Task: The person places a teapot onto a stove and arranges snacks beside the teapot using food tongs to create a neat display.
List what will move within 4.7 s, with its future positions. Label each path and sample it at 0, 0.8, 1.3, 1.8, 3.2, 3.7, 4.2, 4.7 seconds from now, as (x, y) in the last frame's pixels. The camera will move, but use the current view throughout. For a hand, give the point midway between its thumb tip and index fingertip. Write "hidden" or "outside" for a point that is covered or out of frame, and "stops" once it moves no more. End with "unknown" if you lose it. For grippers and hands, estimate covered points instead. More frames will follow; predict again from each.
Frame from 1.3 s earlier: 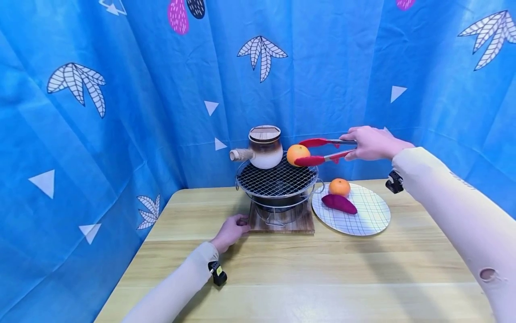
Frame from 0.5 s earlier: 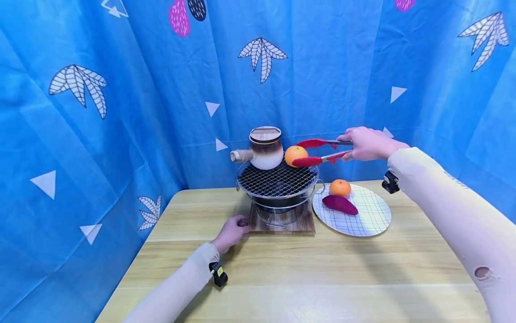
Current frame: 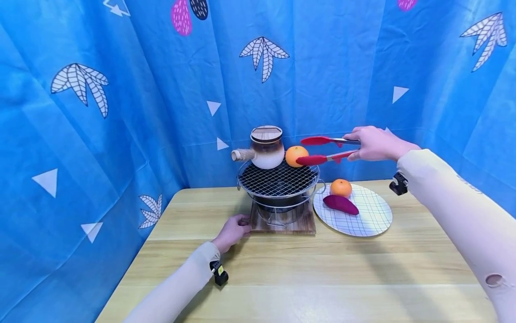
red-tipped metal tongs: (332, 157) (360, 163) (363, 172) (367, 181) (366, 191) (366, 193) (367, 193) (372, 188)
right hand: (343, 149) (371, 159) (376, 169) (378, 177) (377, 190) (376, 192) (378, 191) (384, 185)

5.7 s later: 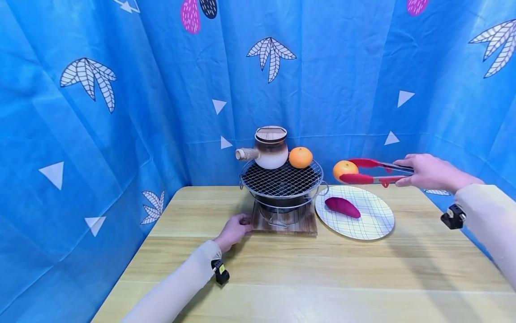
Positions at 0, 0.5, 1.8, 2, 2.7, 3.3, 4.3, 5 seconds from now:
red-tipped metal tongs: (379, 180) (382, 173) (360, 170) (352, 171) (329, 172) (317, 173) (307, 174) (319, 174)
orange mandarin: (346, 171) (345, 165) (320, 164) (313, 165) (292, 169) (280, 171) (272, 173) (272, 173)
right hand: (393, 175) (396, 169) (373, 164) (364, 165) (339, 165) (326, 166) (315, 166) (329, 166)

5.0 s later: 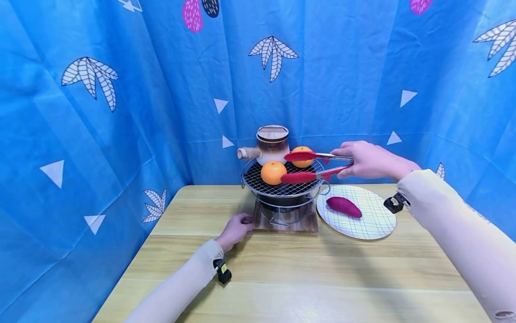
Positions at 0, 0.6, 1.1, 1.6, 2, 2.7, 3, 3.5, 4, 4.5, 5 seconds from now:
red-tipped metal tongs: (322, 174) (346, 175) (361, 178) (369, 183) (373, 188) (377, 203) (378, 206) (377, 210) stops
right hand: (331, 166) (357, 169) (373, 171) (381, 177) (385, 183) (389, 198) (388, 200) (388, 206) stops

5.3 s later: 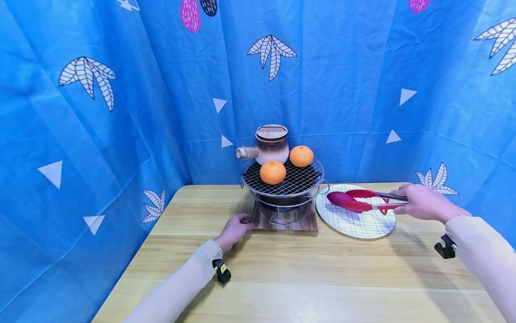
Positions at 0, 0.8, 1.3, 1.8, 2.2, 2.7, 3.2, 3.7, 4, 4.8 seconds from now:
red-tipped metal tongs: (378, 207) (390, 195) (392, 189) (392, 181) (388, 179) (375, 176) (359, 172) (342, 171) (336, 170) (334, 174)
purple sweet potato: (344, 200) (352, 186) (352, 178) (350, 171) (344, 168) (332, 166) (317, 165) (304, 165) (298, 166) (298, 168)
right hand: (388, 205) (402, 193) (407, 185) (408, 178) (404, 173) (390, 171) (372, 167) (356, 166) (349, 165) (346, 168)

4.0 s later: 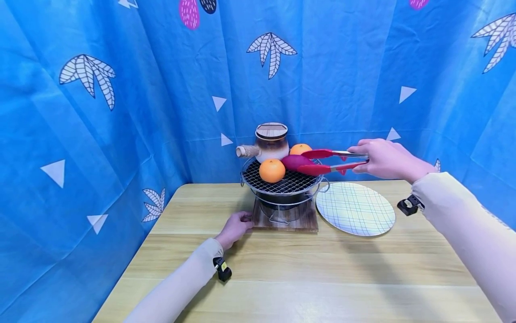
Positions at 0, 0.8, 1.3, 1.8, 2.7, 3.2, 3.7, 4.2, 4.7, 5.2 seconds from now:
red-tipped metal tongs: (336, 168) (334, 171) (339, 172) (360, 174) (394, 184) (400, 192) (405, 197) (407, 206) (408, 212) (409, 219)
right hand: (348, 163) (346, 165) (351, 165) (373, 167) (409, 181) (414, 187) (418, 195) (421, 203) (421, 210) (420, 217)

